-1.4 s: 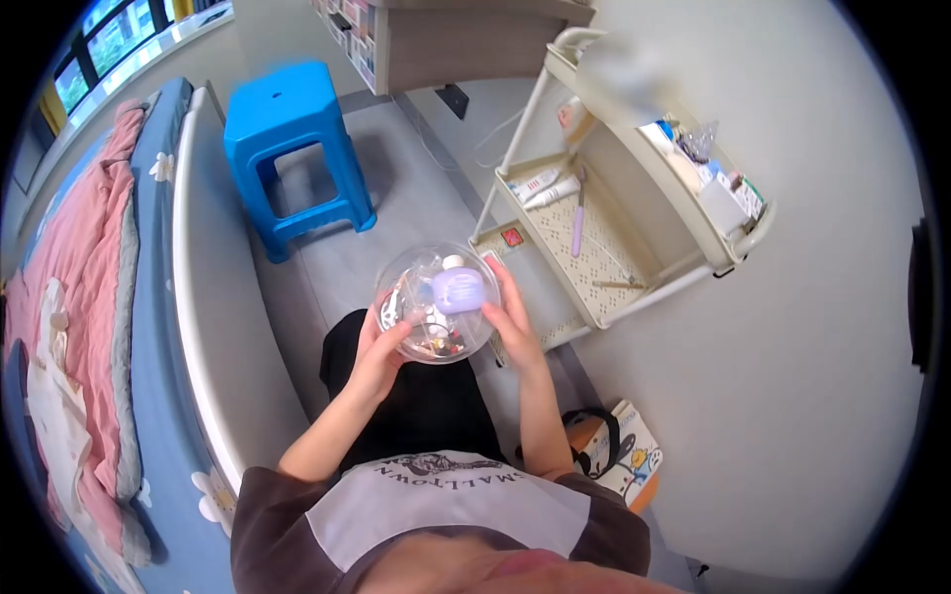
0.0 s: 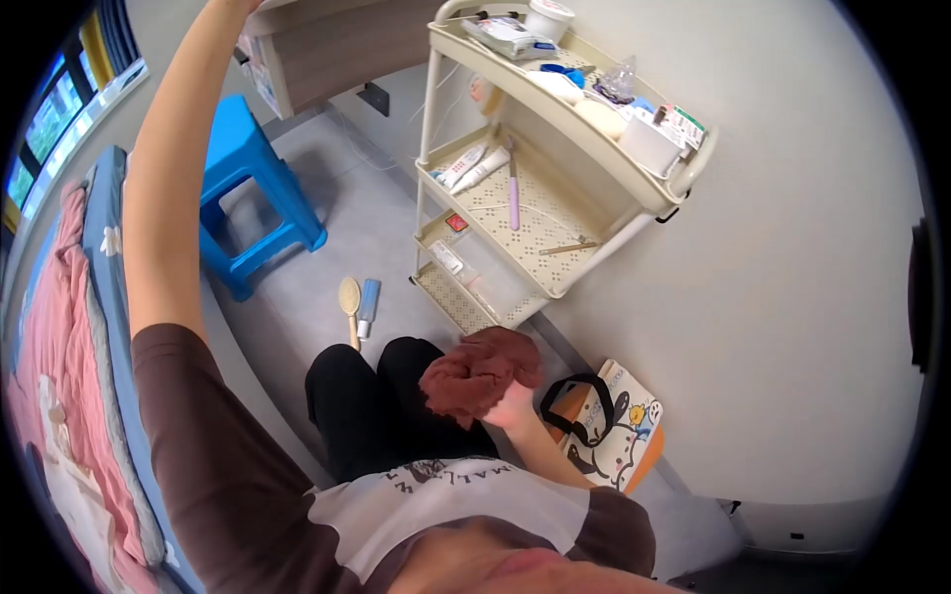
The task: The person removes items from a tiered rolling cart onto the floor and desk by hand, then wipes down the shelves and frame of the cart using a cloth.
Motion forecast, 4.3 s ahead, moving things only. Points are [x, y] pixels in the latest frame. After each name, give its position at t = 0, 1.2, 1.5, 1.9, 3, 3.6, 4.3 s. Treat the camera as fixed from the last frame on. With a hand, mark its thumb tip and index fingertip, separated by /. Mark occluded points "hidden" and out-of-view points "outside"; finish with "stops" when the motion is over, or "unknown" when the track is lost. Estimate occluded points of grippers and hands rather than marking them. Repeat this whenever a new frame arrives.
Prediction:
reddish-brown cloth: [478, 374] [649, 324] [646, 338] [693, 293] [658, 225] [632, 241] [665, 199]
left hand: outside [489, 78]/[463, 21] [637, 383]/[628, 378] [711, 217]/[726, 184] [686, 199]/[708, 168] [681, 195]/[695, 167] [677, 199]/[702, 158]
right hand: [500, 334]/[473, 357] [610, 369]/[616, 319] [614, 356]/[629, 329] [704, 254]/[712, 232] [633, 211]/[643, 211] [607, 220]/[632, 184] [653, 165]/[674, 150]

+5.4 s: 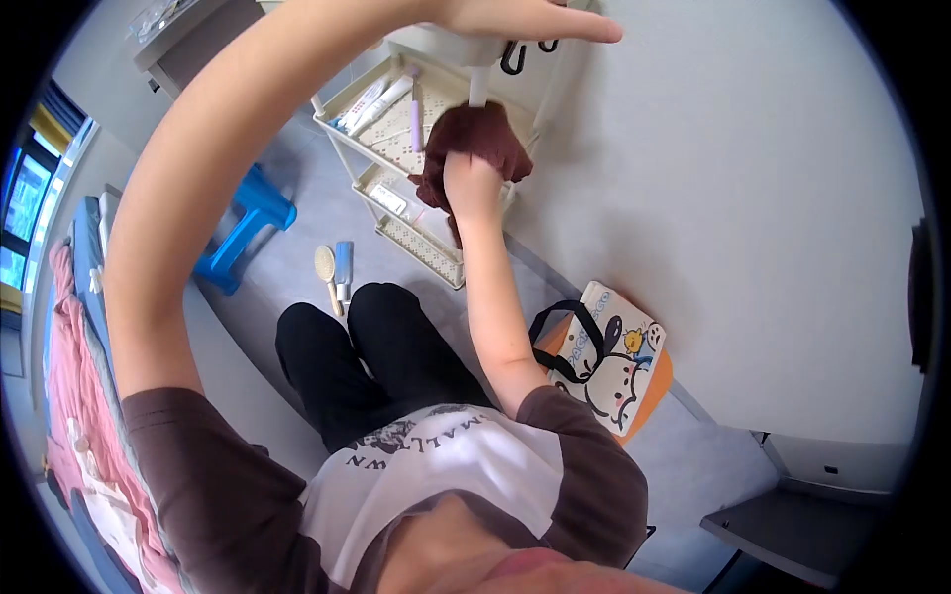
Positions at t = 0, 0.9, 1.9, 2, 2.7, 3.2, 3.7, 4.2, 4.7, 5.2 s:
reddish-brown cloth: [473, 141] [577, 83] [580, 196] [578, 201] [468, 202] [400, 183] [377, 64] [390, 60] [404, 61] [443, 82]
left hand: [607, 30]/[510, 16] [573, 16]/[553, 8] outside outside outside [263, 5]/outside [266, 18]/outside [264, 21]/outside [257, 23]/outside [238, 14]/outside
right hand: [441, 141]/[437, 152] [570, 34]/[581, 19] [569, 147]/[588, 135] [558, 152]/[580, 139] [492, 162]/[473, 163] [380, 127]/[374, 123] outside [377, 2]/outside [407, 45]/[418, 38] [413, 66]/[421, 58]

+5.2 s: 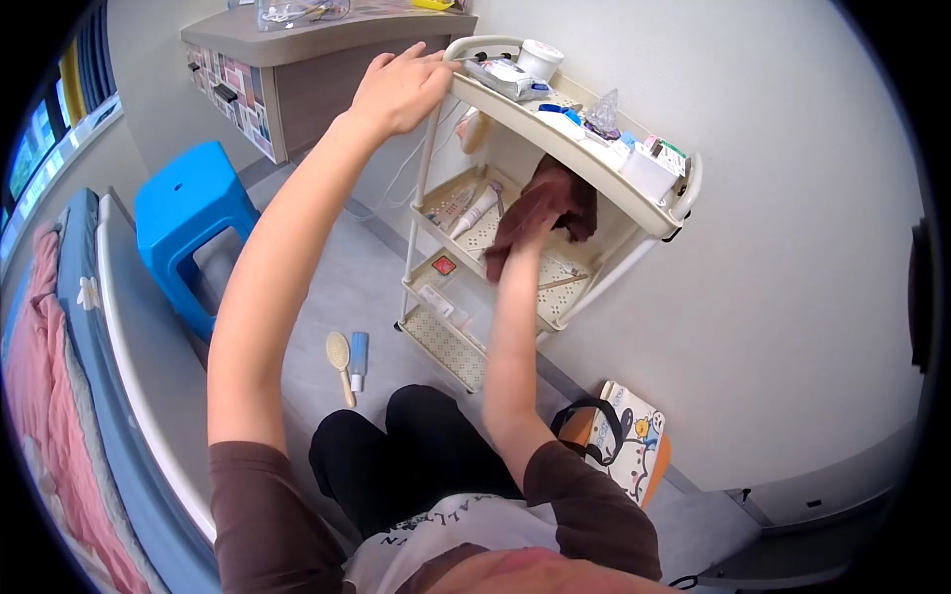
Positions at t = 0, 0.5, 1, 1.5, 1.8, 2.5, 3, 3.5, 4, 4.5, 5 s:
reddish-brown cloth: [547, 208] [413, 154] [424, 187] [484, 353] [528, 374] [489, 337] [475, 348] [498, 335] [511, 364] [551, 392] [553, 400]
purple hand-shaped pointer stick: [499, 205] [499, 205] [499, 205] [499, 205] [504, 217] [525, 266] [493, 289] [472, 354] [461, 284] [470, 198] [466, 184]
left hand: [437, 74]/[453, 64] [431, 82]/[453, 64] [439, 86]/[449, 65] [441, 93]/[451, 75] [517, 242]/[498, 240] [485, 348]/[482, 329] [460, 386]/[468, 385] [454, 395]/[446, 389] [463, 329]/[456, 343] [483, 225]/[458, 209] [477, 218]/[460, 204]
right hand: [528, 187]/[527, 179] [410, 86]/[429, 74] [417, 160]/[408, 177] [470, 309]/[464, 304] [508, 346]/[501, 341] [493, 321]/[488, 309] [491, 317]/[481, 313] [527, 298]/[509, 298] [503, 320]/[491, 344] [524, 373]/[531, 392] [521, 387]/[525, 398]

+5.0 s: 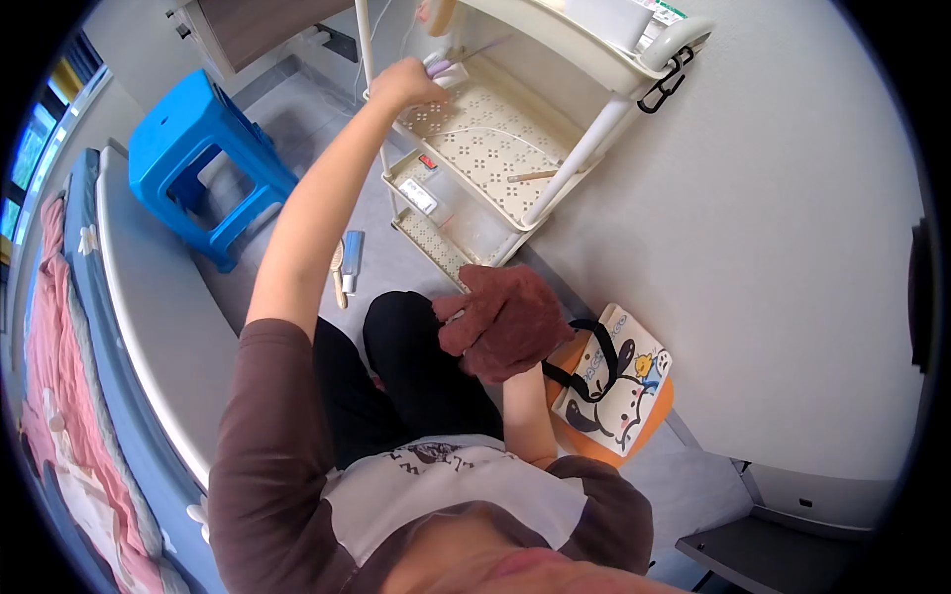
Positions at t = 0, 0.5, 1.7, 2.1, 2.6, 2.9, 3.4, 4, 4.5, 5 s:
reddish-brown cloth: [505, 319] [518, 324] [513, 313] [529, 308] [648, 245] [739, 122] [692, 80] [733, 50] [579, 334] [509, 318]
purple hand-shaped pointer stick: [437, 68] [347, 135] [410, 99] [207, 40] hidden hidden outside outside [515, 173] [444, 212]
plain white tube: [449, 77] [348, 168] [362, 120] [206, 95] outside outside outside outside [519, 248] [451, 270]
white tube with printed label: hidden hidden [373, 88] [188, 60] outside outside outside hidden hidden hidden
white USB cable: [502, 134] [487, 131] [438, 111] [301, 52] [708, 34] outside outside outside outside hidden
left hand: [440, 101]/[425, 88] [347, 205]/[342, 195] [350, 115]/[343, 100] [206, 111]/[195, 82] outside outside outside outside [546, 324]/[555, 261] [474, 319]/[463, 283]
right hand: [465, 299]/[472, 313] [488, 349]/[500, 328] [530, 309]/[504, 287] [509, 322]/[544, 271] [714, 39]/[698, 12] outside outside unknown

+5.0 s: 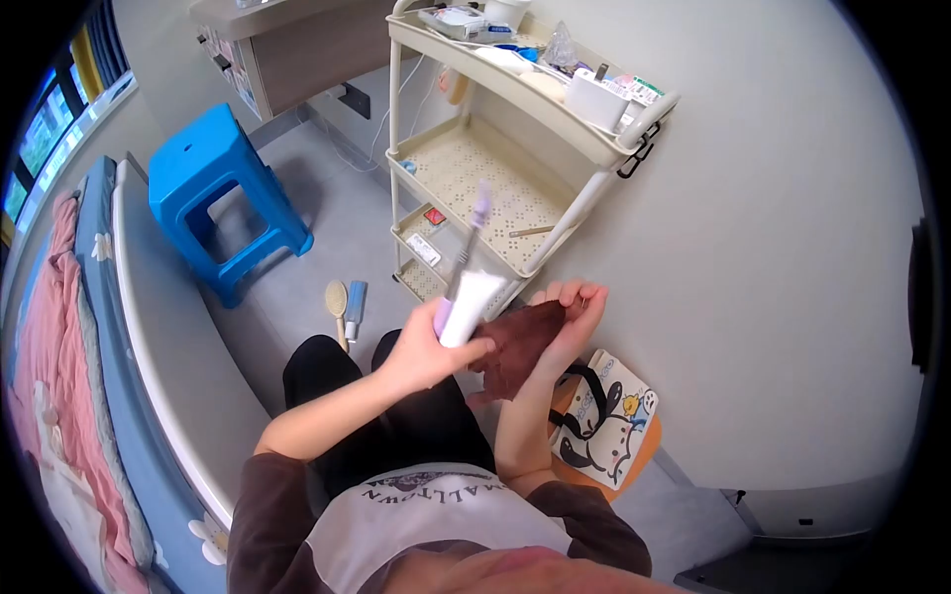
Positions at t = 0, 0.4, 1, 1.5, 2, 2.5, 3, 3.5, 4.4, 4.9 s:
reddish-brown cloth: [517, 346] [457, 355] [457, 360] [509, 374] [516, 382] [502, 363] [530, 391] [517, 356] [559, 366] [577, 369]
purple hand-shaped pointer stick: [465, 260] [570, 300] [416, 220] [446, 269] [473, 260] [378, 277] [373, 308] [371, 313] [369, 321] [369, 321]
plain white tube: [470, 307] [508, 304] [434, 267] [428, 270] [470, 266] [369, 288] [375, 323] [375, 326] stops
white tube with printed label: hidden [526, 271] hidden hidden hidden hidden hidden hidden [361, 334] [361, 334]
wooden pencil: [532, 230] [532, 230] [532, 230] [532, 230] [532, 230] [532, 230] [532, 230] [532, 230] [552, 79] hidden
left hand: [488, 346]/[478, 319] [497, 296]/[499, 270] [464, 298]/[450, 279] [413, 269]/[414, 258] [456, 275]/[458, 257] [368, 296]/[356, 283] [383, 332]/[364, 328] [512, 229]/[507, 214] [486, 43]/[497, 35] [492, 70]/[522, 72]
right hand: [606, 292]/[578, 298] [472, 297]/[451, 303] [429, 349]/[421, 344] [488, 374]/[480, 362] [511, 383]/[512, 371] [493, 357]/[484, 343] [518, 400]/[528, 390] [493, 352]/[489, 340] [538, 356]/[539, 352] [555, 352]/[559, 350]

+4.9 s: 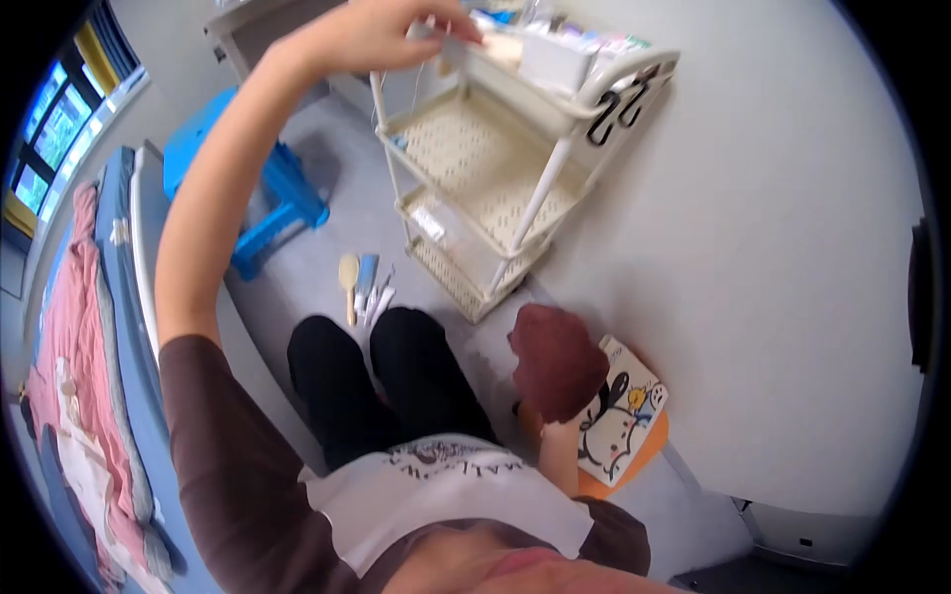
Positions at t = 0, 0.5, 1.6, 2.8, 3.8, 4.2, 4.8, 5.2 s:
reddish-brown cloth: [557, 361] hidden [445, 177] [462, 172] [472, 173] [500, 196] [464, 202] [442, 173]

